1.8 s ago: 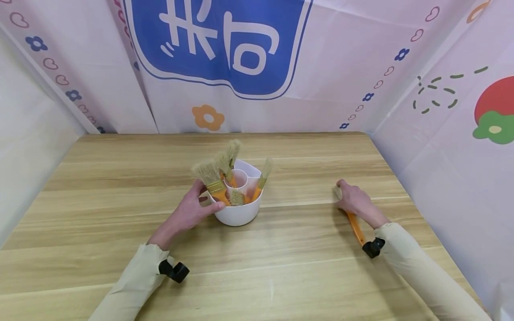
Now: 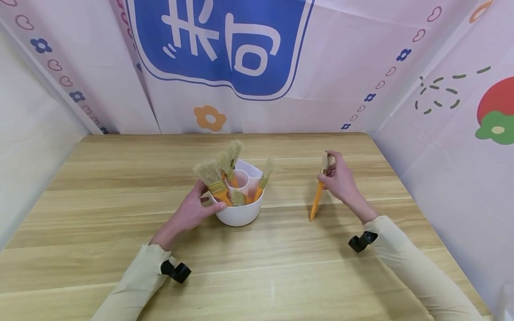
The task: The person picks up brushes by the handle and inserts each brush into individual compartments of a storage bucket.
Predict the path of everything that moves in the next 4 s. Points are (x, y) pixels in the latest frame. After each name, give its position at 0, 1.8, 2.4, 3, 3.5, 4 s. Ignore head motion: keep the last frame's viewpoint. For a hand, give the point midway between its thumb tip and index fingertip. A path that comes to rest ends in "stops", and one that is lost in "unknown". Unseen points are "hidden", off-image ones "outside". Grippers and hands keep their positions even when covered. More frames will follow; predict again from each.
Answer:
orange-handled paintbrush: (320, 188) (292, 166) (286, 162) (269, 154) (261, 154) (241, 166)
right hand: (316, 164) (296, 143) (293, 139) (276, 132) (265, 132) (234, 147)

